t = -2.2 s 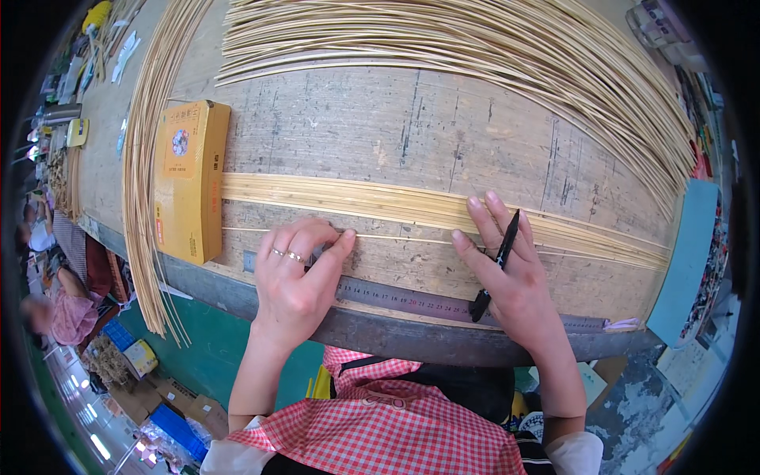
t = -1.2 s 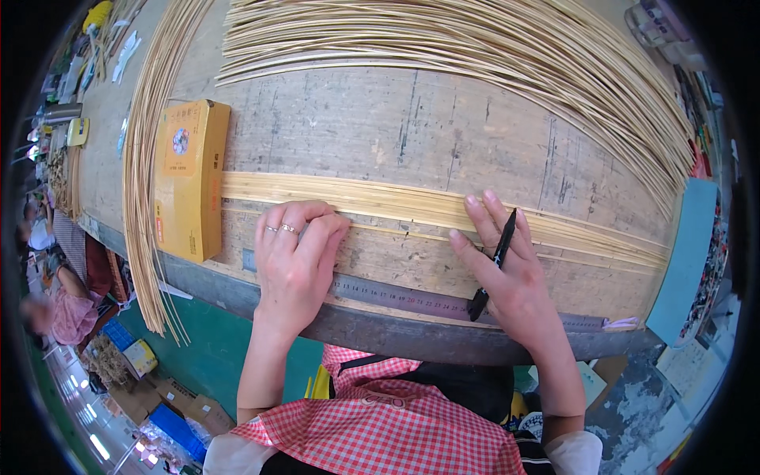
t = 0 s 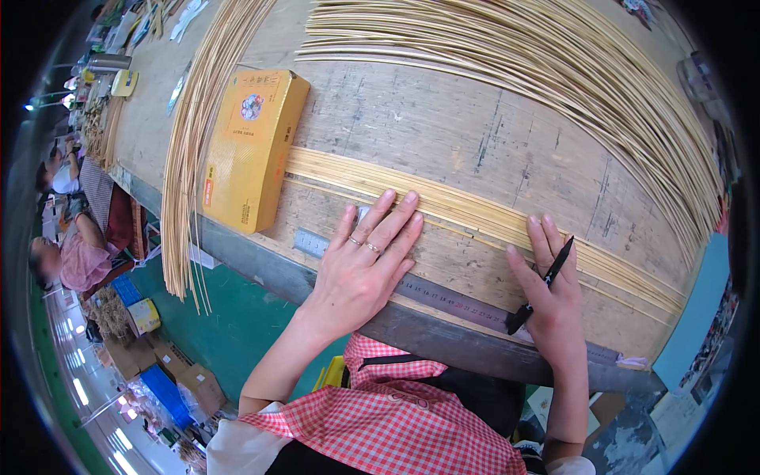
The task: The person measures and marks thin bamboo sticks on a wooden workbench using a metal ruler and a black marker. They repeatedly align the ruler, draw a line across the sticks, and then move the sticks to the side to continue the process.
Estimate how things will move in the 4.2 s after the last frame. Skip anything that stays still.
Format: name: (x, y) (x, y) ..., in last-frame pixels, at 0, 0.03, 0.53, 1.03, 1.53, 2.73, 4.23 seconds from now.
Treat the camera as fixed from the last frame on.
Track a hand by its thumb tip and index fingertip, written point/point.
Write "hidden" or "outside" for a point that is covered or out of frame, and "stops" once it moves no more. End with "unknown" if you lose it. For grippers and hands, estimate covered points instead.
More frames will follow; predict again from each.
black marker: (543, 284) (543, 284) (540, 285) (536, 283) (537, 284) (531, 288) (599, 305)
bunch of thin bamboo sticks: (469, 213) (469, 213) (469, 213) (474, 212) (481, 216) (469, 215) (542, 244)
thin bamboo stick with marks: (461, 233) (461, 233) (462, 234) (468, 237) (477, 230) hidden hidden
left hand: (400, 267)/(423, 220) (400, 267)/(423, 219) (392, 260)/(420, 220) (406, 230)/(432, 201) (423, 219)/(439, 202) (426, 278)/(442, 196) (396, 254)/(418, 187)
right hand: (526, 282)/(510, 252) (525, 281)/(510, 251) (525, 286)/(511, 254) (522, 286)/(509, 252) (523, 287)/(511, 249) (520, 287)/(504, 248) (589, 297)/(598, 261)

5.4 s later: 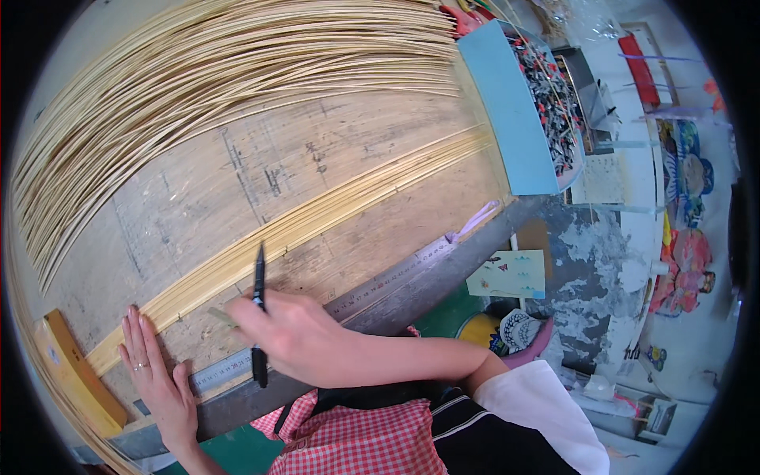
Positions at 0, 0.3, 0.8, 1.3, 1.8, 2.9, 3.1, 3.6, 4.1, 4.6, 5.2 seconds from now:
black marker: (259, 316) (248, 313) (276, 290) (273, 289) (283, 286) (277, 292) (276, 293) (276, 294) (254, 327) (229, 319) (239, 341)
small green straightedge strip: (222, 316) (207, 312) (203, 305) (203, 305) (203, 305) (180, 319) (179, 316) stops
bunch of thin bamboo sticks: (279, 234) (244, 258) (216, 278) (217, 274) (210, 280) (212, 281) (211, 282) (211, 281) (208, 280) (208, 280) (218, 275)
left hand: (181, 357)/(140, 315) (190, 357)/(146, 314) (203, 365)/(154, 311) (198, 360)/(153, 309) (205, 360)/(155, 308) (198, 343)/(170, 295) (192, 339)/(171, 295) (193, 335)/(171, 293) (192, 337)/(171, 296) (195, 337)/(176, 306) unknown
right hand: (245, 335)/(237, 311) (225, 339)/(207, 307) (266, 298)/(231, 277) (268, 298)/(227, 272) (273, 294)/(237, 276) (273, 303)/(231, 284) (266, 303)/(235, 283) (266, 306)/(234, 286) (218, 322)/(202, 289) (199, 316)/(185, 293) (210, 337)/(194, 316)

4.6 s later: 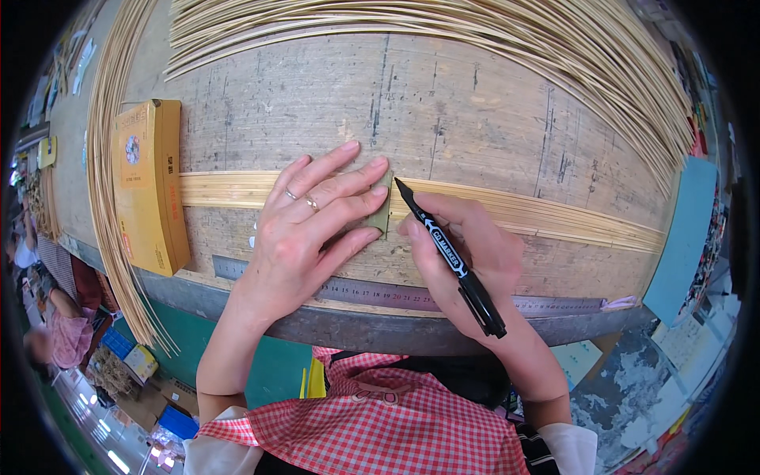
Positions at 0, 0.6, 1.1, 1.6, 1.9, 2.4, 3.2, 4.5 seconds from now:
black marker: (451, 256) (444, 283) (580, 271) (567, 263) (564, 262) (575, 270) (565, 266) (616, 264)
small green straightedge strip: (380, 204) (374, 203) (370, 202) (429, 209) (516, 220) stops
bunch of thin bamboo sticks: (437, 198) (452, 202) (463, 205) (495, 207) (491, 203) (498, 205) (488, 204) (523, 207)
right hand: (407, 227)/(420, 198) (402, 255)/(411, 226) (557, 257)/(559, 224) (557, 262)/(552, 223) (553, 261)/(550, 222) (551, 268)/(558, 226) (538, 237)/(553, 216) (609, 255)/(613, 227)

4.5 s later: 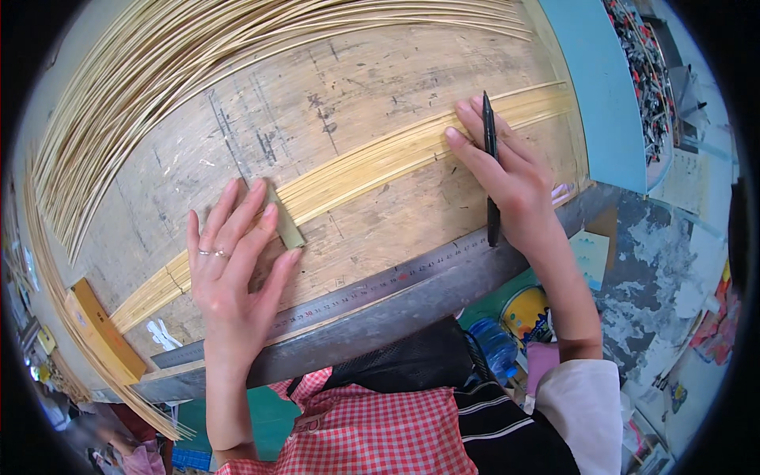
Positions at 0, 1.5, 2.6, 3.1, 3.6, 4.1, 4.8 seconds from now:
black marker: (492, 169) (552, 178) (496, 163) (514, 212) (560, 212) (479, 158) (394, 206)
small green straightedge strip: (285, 218) (418, 150) (420, 149) (421, 149) (410, 245) (361, 290) (361, 290)
bunch of thin bamboo sticks: (279, 208) (272, 213) (278, 211) (277, 211) (304, 194) (275, 211) (228, 249)
left hand: (283, 256)/(276, 210) (409, 188)/(416, 141) (406, 188)/(416, 142) (410, 186)/(414, 144) (400, 281)/(413, 234) (236, 287)/(232, 260) (195, 253)/(189, 252)
right hand: (478, 163)/(452, 129) (516, 154)/(502, 90) (451, 137)/(447, 128) (470, 189)/(469, 179) (528, 179)/(519, 149) (440, 141)/(440, 132) (345, 178)/(337, 175)

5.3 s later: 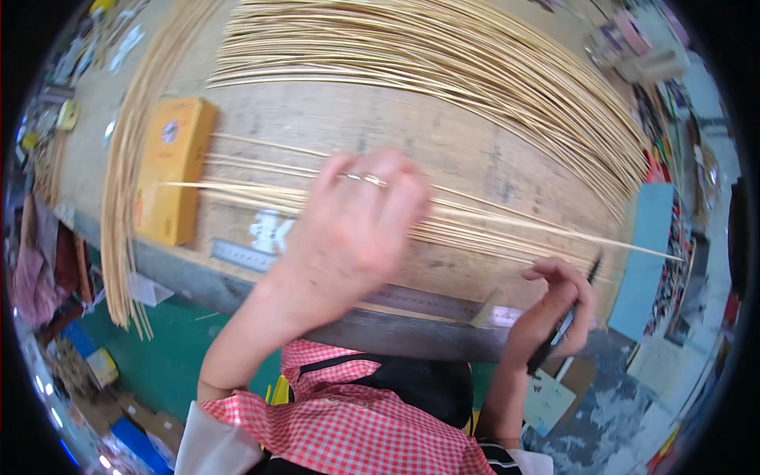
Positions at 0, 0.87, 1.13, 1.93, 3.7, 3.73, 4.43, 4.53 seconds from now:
black marker: (565, 316) hidden hidden (565, 232) (533, 283) (530, 284) (514, 272) (514, 272)
bunch of thin bamboo sticks: (422, 223) (371, 213) (371, 216) (352, 213) (418, 224) (419, 224) (431, 218) (432, 218)
thin bamboo stick: (437, 202) (487, 197) (496, 196) (378, 166) (445, 177) stops
left hand: (404, 209)/(415, 201) (306, 205)/(323, 162) (312, 206)/(325, 153) (321, 224)/(331, 164) (294, 205)/(311, 160) (294, 204)/(312, 158) (349, 269)/(380, 234) (349, 267)/(380, 232)

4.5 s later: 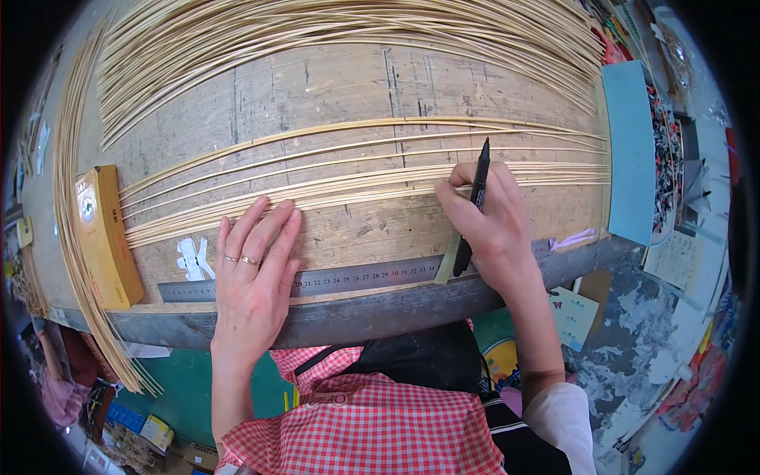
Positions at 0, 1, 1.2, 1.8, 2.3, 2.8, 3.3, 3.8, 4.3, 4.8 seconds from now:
black marker: (473, 208) (479, 207) (476, 201) (482, 199) (477, 222) (480, 224) (474, 221) (478, 220) (485, 225) (501, 207)
bunch of thin bamboo sticks: (350, 178) (355, 176) (354, 175) (355, 166) (343, 171) (317, 178) (305, 151) (39, 208) (75, 222) hidden
thin bamboo stick with marks: hidden (366, 201) (366, 200) (367, 197) (360, 219) (339, 216) (311, 215) (291, 212) (302, 222) (322, 216)
left hand: (285, 262)/(298, 215) (284, 260)/(298, 215) (282, 247)/(293, 214) (280, 209)/(277, 203) (284, 188)/(283, 139) (292, 178)/(291, 164) (293, 161)/(292, 146) (43, 251)/(32, 218) (82, 301)/(75, 294) (215, 277)/(192, 240)
right hand: (456, 214)/(449, 194) (459, 215)/(452, 194) (457, 210)/(452, 190) (462, 201)/(454, 180) (462, 230)/(447, 203) (457, 222)/(453, 207) (459, 223)/(453, 206) (460, 207)/(457, 205) (467, 220)/(460, 210) (479, 200)/(469, 192)

